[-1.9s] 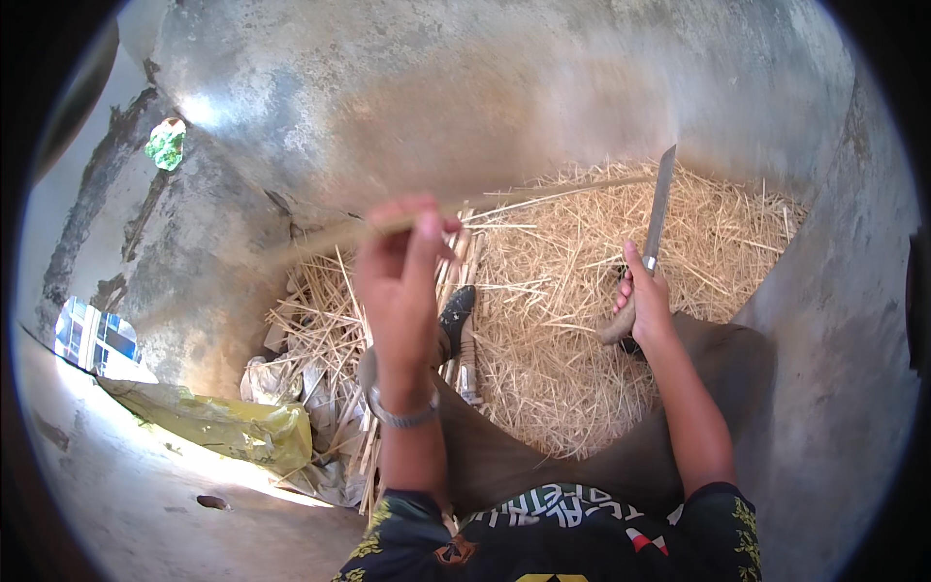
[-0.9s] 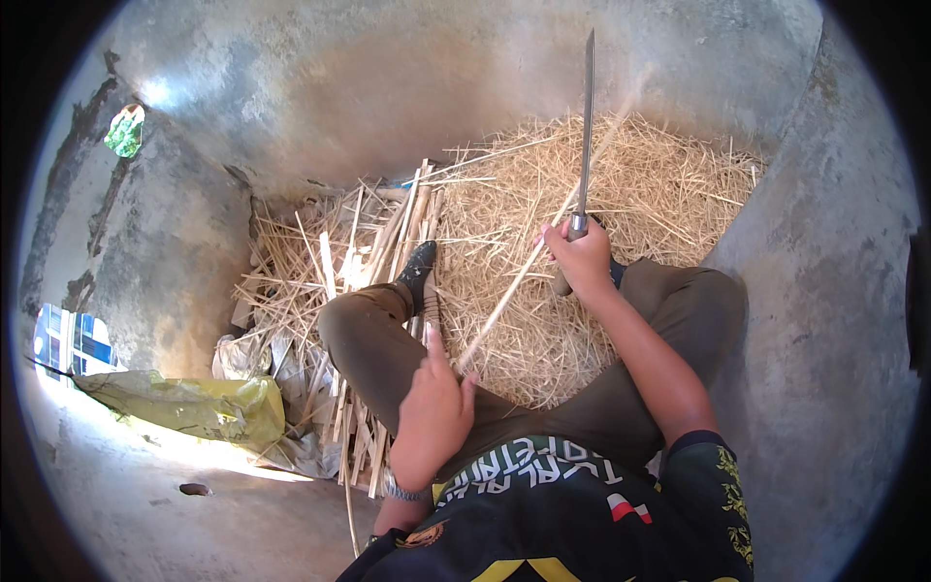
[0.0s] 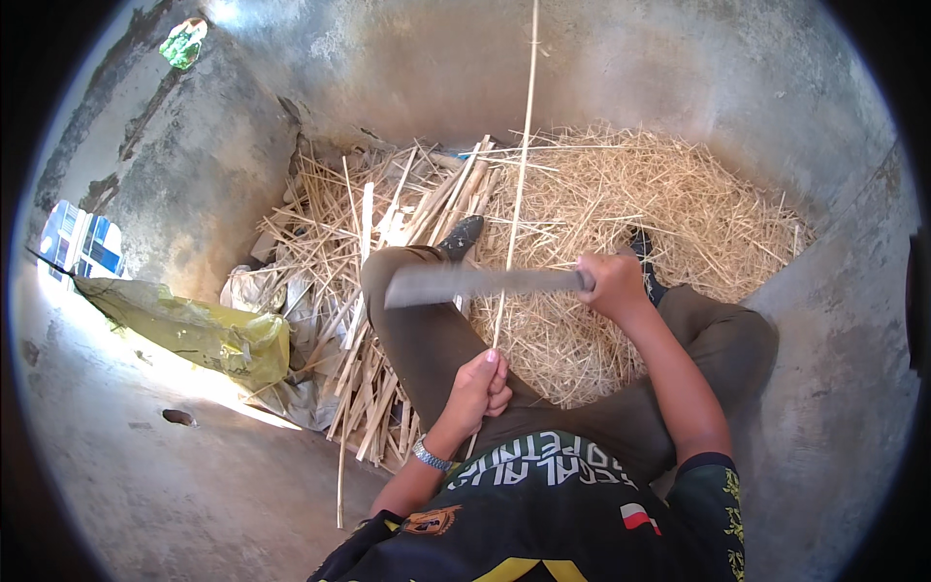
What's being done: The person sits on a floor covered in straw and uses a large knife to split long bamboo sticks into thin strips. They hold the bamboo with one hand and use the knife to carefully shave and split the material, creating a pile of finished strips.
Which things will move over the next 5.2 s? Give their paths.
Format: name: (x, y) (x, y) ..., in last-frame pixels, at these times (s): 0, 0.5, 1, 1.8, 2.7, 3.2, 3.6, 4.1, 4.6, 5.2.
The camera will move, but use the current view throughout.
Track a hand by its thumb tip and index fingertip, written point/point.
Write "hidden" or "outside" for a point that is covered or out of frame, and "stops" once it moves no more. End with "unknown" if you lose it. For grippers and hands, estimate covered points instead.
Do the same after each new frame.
large knife with curved wooden handle: (502, 281) (521, 265) (696, 182) (505, 269) (501, 292) (632, 155) (484, 295) (500, 290) (489, 320) (509, 251)
thin bamboo strip: (516, 218) (546, 226) (575, 226) (536, 242) (530, 241) (525, 235) (509, 239) (510, 236) (504, 229) (501, 235)
left hand: (493, 351)/(502, 375) (507, 356)/(516, 378) (515, 357)/(523, 380) (503, 345)/(515, 358) (498, 342)/(520, 350) (495, 345)/(519, 351) (488, 341)/(501, 352) (493, 342)/(504, 354) (485, 342)/(497, 356) (486, 343)/(498, 358)
right hand: (579, 279)/(588, 276) (597, 270)/(604, 267) (680, 211)/(681, 222) (593, 281)/(597, 279) (576, 278)/(586, 274) (634, 218)/(637, 231) (569, 293)/(574, 289) (587, 287)/(592, 284) (564, 300)/(571, 294) (583, 276)/(591, 275)

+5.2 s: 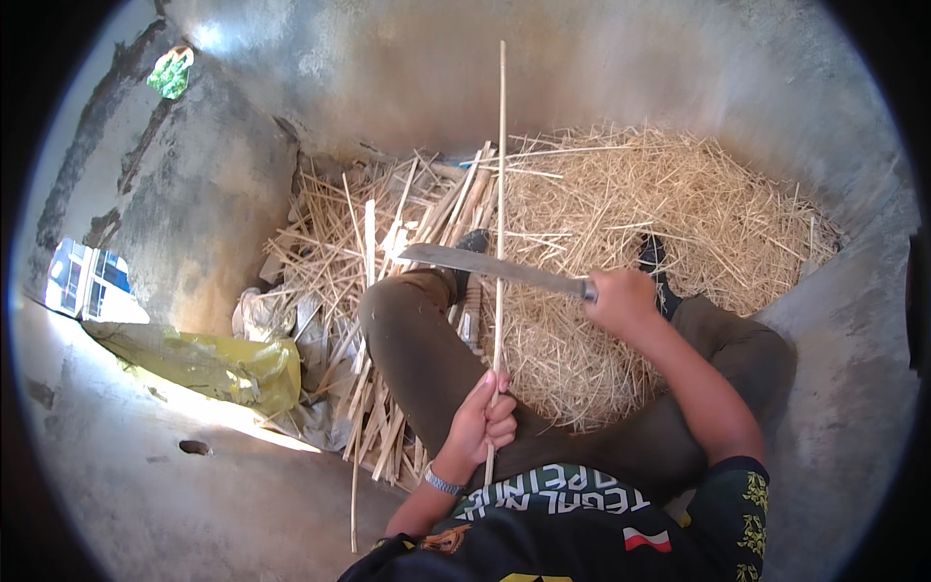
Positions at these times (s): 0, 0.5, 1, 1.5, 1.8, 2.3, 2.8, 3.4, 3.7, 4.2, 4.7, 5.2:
large knife with curved wooden handle: (512, 271) (544, 252) (607, 192) (667, 165) (666, 154) (673, 135) (619, 214) (496, 356) (506, 357) (526, 275) (567, 220) (619, 165)
thin bamboo strip: (500, 259) (513, 236) (548, 254) (586, 263) (583, 257) (561, 228) (501, 236) (510, 255) (520, 253) (522, 252) (527, 260) (541, 248)
left hand: (489, 374)/(502, 389) (494, 376)/(507, 392) (516, 377)/(528, 396) (524, 386)/(533, 407) (522, 388)/(531, 410) (505, 389)/(517, 408) (482, 376)/(491, 394) (496, 374)/(507, 385) (500, 377)/(511, 390) (506, 374)/(514, 389) (507, 376)/(515, 393) (510, 376)/(521, 393)
right hand: (592, 294)/(600, 292) (625, 255)/(633, 255) (666, 227)/(673, 226) (699, 213)/(702, 217) (708, 203)/(709, 207) (704, 195)/(705, 201) (633, 249)/(640, 256) (583, 342)/(588, 330) (586, 326)/(588, 315) (608, 287)/(616, 284) (628, 259)/(632, 256) (680, 214)/(680, 213)

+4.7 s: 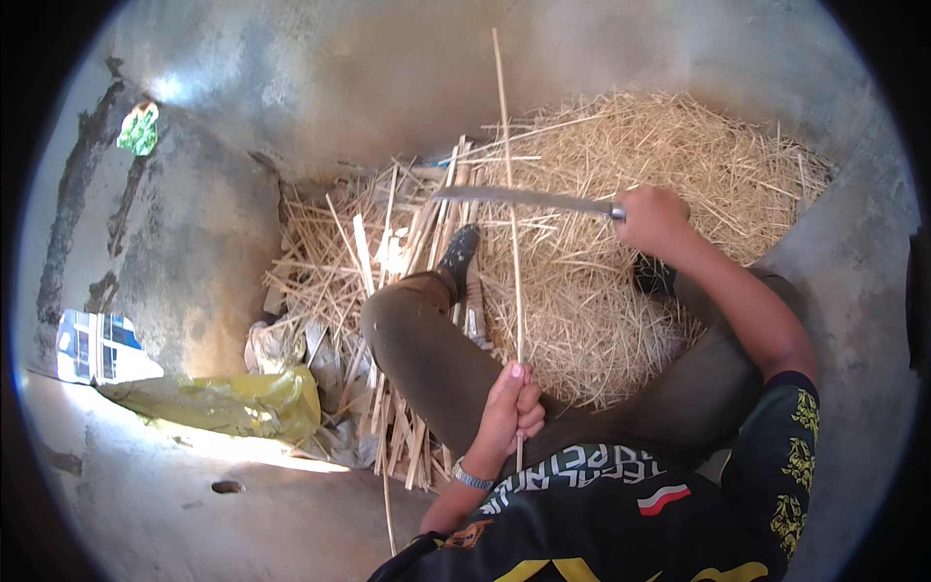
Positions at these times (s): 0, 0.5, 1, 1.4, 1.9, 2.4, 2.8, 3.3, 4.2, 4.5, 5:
large knife with curved wooden handle: (550, 201) (591, 136) (626, 117) (711, 142) (732, 129) (744, 111) (729, 163) (718, 167) (709, 162) stops
thin bamboo strip: (515, 247) (527, 233) (584, 234) (504, 206) (299, 204) hidden hidden hidden hidden hidden hidden
left hand: (516, 366)/(527, 382) (518, 365)/(532, 381) (539, 377)/(546, 397) (466, 419)/(477, 434) (312, 363)/(278, 350) (470, 427)/(457, 424) (483, 418)/(475, 424) (464, 422)/(462, 429) (435, 425)/(424, 422) (436, 424)/(436, 428) (461, 428)/(460, 443)
right hand: (618, 229)/(622, 225) (661, 174)/(662, 173) (673, 159)/(673, 158) (703, 152)/(706, 160) (705, 140)/(714, 148) (725, 152)/(740, 167) (713, 203)/(727, 219) (704, 206)/(719, 220) stops

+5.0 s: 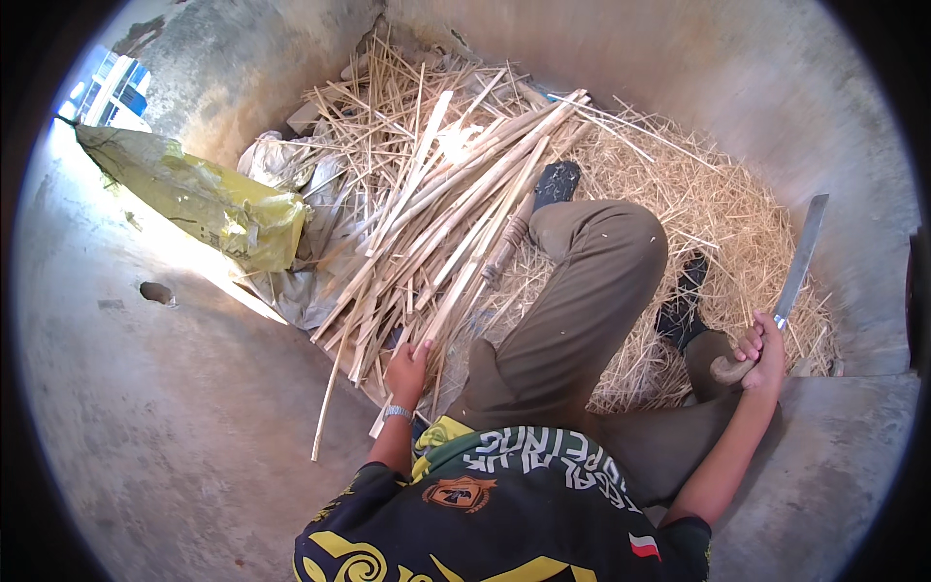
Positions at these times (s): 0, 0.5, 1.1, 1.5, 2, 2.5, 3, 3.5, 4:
large knife with curved wooden handle: (793, 287) (791, 284) (796, 270) (787, 278) (784, 295) (752, 250) (739, 248) (667, 276) (634, 253)
wide bamboo slat: (480, 255) (478, 207) (630, 214) (655, 307) (632, 304) (575, 264) (531, 69) (585, 45) (555, 56)
left hand: (428, 344)/(416, 357) (422, 316)/(417, 332) (499, 287)/(491, 300) (596, 354)/(594, 340) (621, 355)/(607, 288) (75, 324)/(131, 375) outside/(595, 8) outside outside
right hand: (762, 309)/(764, 329) (760, 308)/(761, 327) (754, 290)/(743, 286) (751, 289)/(740, 289) (748, 294)/(738, 298) (710, 301)/(706, 318) (699, 290)/(703, 313) (641, 304)/(650, 323) (577, 301)/(579, 318)

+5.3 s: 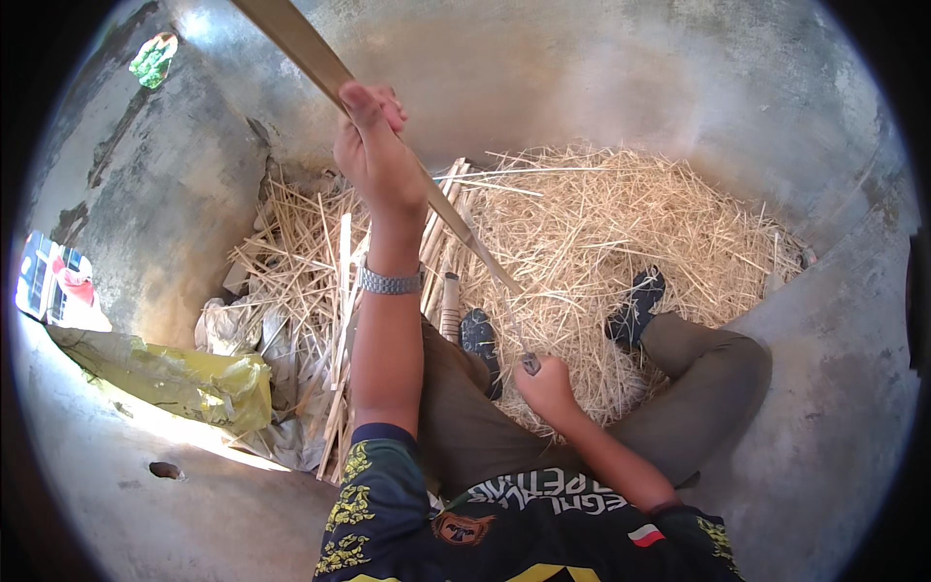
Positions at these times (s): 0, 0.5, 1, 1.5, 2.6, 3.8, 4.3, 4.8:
large knife with curved wooden handle: (512, 317) (596, 282) (568, 284) (515, 295) (520, 306) (607, 281) (530, 302) (657, 289)
wide bamboo slat: (415, 169) (409, 149) (407, 151) (412, 150) (422, 173) (418, 181) (434, 191) (428, 209)
left hand: (342, 92)/(389, 113) (354, 96)/(403, 115) (357, 96)/(405, 113) (357, 97)/(405, 112) (378, 102)/(422, 117) (380, 91)/(407, 103) (379, 89)/(420, 96) (339, 83)/(385, 84)
right hand: (524, 364)/(528, 380) (537, 356)/(543, 376) (536, 358)/(546, 378) (517, 367)/(534, 383) (526, 357)/(534, 371) (540, 347)/(554, 361) (530, 364)/(542, 376) (567, 340)/(574, 358)

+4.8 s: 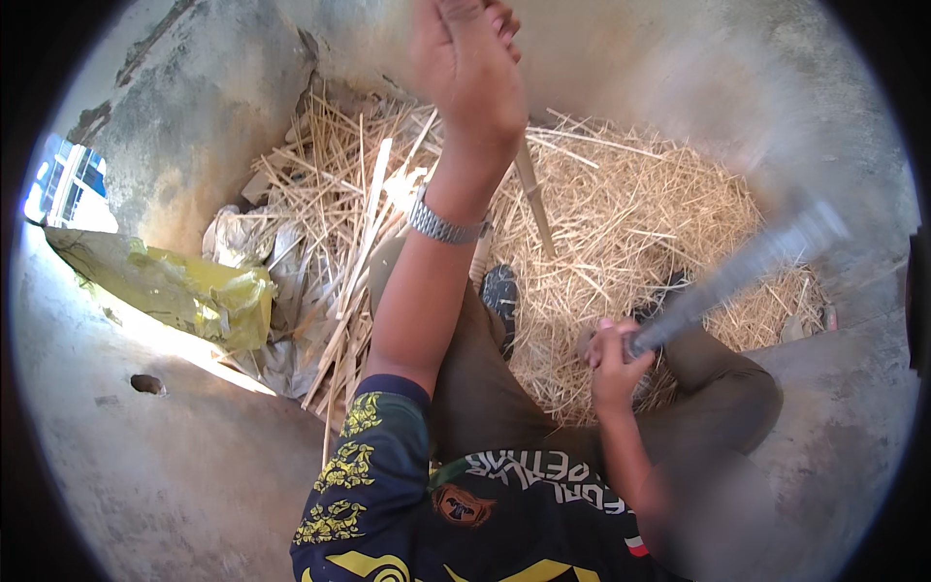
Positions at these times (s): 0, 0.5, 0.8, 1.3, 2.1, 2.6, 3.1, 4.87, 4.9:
large knife with curved wooden handle: (706, 298) (567, 275) (589, 269) (571, 274) (568, 288) (571, 265) (553, 245) (542, 265) (542, 265)
wide bamboo slat: (516, 145) (551, 181) (546, 169) (533, 191) (533, 178) (511, 152) (499, 121) (474, 100) (480, 105)
left hand: outside outside/(578, 25) outside/(568, 19) (548, 1)/(577, 23) outside/(560, 13) outside outside outside/(446, 22) outside/(451, 22)
right hand: (604, 323)/(607, 344) (549, 335)/(559, 349) (560, 329)/(571, 345) (554, 332)/(563, 350) (556, 343)/(566, 353) (556, 314)/(560, 330) (547, 310)/(550, 326) (544, 317)/(551, 332) (545, 318)/(551, 333)

